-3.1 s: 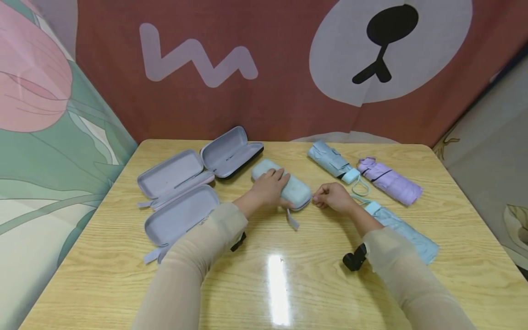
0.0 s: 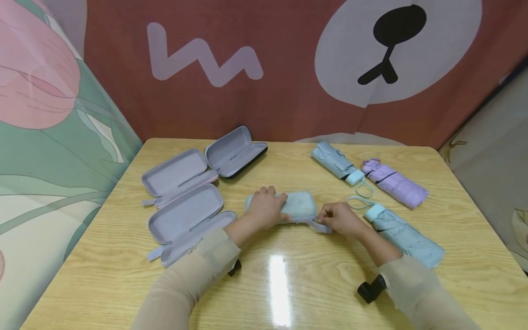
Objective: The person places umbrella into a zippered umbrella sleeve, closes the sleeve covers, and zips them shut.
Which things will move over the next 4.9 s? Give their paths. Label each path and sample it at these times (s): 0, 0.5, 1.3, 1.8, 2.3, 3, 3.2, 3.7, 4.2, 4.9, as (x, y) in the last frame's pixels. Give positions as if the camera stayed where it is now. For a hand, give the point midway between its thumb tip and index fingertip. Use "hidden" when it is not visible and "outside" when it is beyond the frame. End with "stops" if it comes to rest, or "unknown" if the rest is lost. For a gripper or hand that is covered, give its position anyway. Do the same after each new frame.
mint green zippered case: (281, 206) (281, 210) (281, 220) (281, 226) (281, 230) (280, 236) (280, 237) (280, 239) stops
light blue folded umbrella: (407, 237) (407, 237) (407, 237) (407, 237) (407, 237) (401, 238) (400, 238) (400, 238) (400, 239) (390, 234)
left hand: (291, 209) (291, 214) (292, 224) (291, 231) (291, 234) (291, 240) (291, 241) (291, 243) (289, 245) (275, 241)
right hand: (321, 223) (320, 229) (320, 242) (326, 238) (353, 220) (383, 222) (389, 225) (396, 229) (396, 233) (390, 231)

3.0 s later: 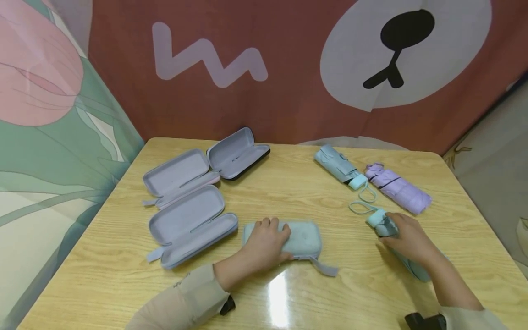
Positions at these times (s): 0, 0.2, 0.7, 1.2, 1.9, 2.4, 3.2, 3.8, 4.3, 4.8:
light blue folded umbrella: (405, 245) (404, 244) (403, 245) (404, 245) (394, 241) (387, 238) (367, 227) (353, 220) (344, 215) (339, 212)
left hand: (293, 244) (293, 245) (293, 248) (292, 249) (277, 245) (265, 234) (235, 218) (206, 213) (188, 212) (175, 213)
right hand: (387, 228) (392, 231) (399, 235) (400, 239) (394, 237) (387, 235) (368, 223) (355, 217) (344, 213) (339, 211)

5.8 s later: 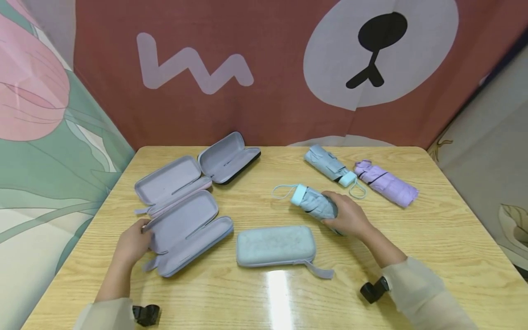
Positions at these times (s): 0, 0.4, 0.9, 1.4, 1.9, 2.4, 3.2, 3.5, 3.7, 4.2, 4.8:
light blue folded umbrella: (323, 208) (319, 206) (317, 206) (314, 208) (309, 208) (305, 207) (300, 205) (298, 203) (296, 204) (289, 205) (284, 207)
periwinkle blue zippered case: (189, 232) (195, 229) (204, 220) (213, 215) (224, 209) (238, 204) (246, 199) (250, 199) (253, 198) (258, 198) (262, 199)
left hand: (152, 227) (155, 222) (166, 210) (177, 203) (192, 194) (207, 187) (218, 180) (222, 179) (224, 179) (231, 178) (234, 178)
right hand: (325, 207) (321, 206) (319, 205) (315, 208) (310, 208) (306, 207) (301, 203) (298, 200) (296, 201) (289, 203) (284, 204)

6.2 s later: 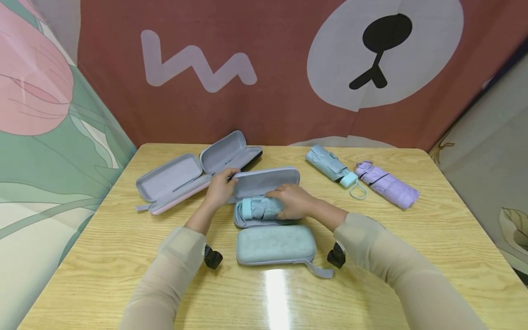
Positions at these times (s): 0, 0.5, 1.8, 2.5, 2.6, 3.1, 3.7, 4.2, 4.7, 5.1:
left hand: (241, 174) (243, 174) (242, 173) (246, 174) (247, 176) (251, 176) (251, 180) (250, 184) (253, 192) (253, 197)
right hand: (273, 206) (270, 205) (269, 210) (270, 203) (271, 203) (287, 199) (306, 194) (304, 183) (299, 184) (298, 187)

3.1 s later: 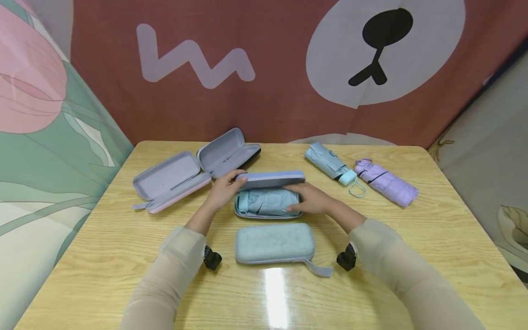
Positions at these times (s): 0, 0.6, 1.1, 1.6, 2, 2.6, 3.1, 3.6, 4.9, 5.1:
left hand: (249, 175) (249, 178) (249, 183) (251, 191) (252, 196) (252, 198) (259, 197) (261, 199) stops
right hand: (286, 198) (305, 192) (303, 181) (298, 182) (297, 186) (296, 189) (296, 195) (296, 199) (284, 189) (285, 190)

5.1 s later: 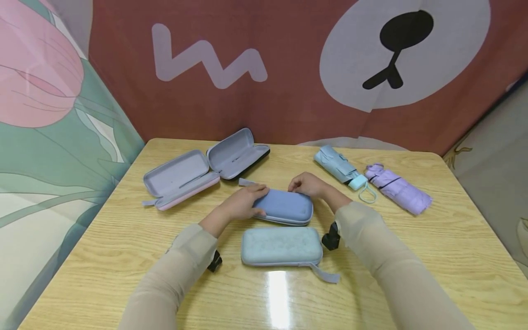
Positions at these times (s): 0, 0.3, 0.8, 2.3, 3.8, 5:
right hand: (293, 192) (295, 192) (303, 192) (314, 196) (312, 208) (314, 193)

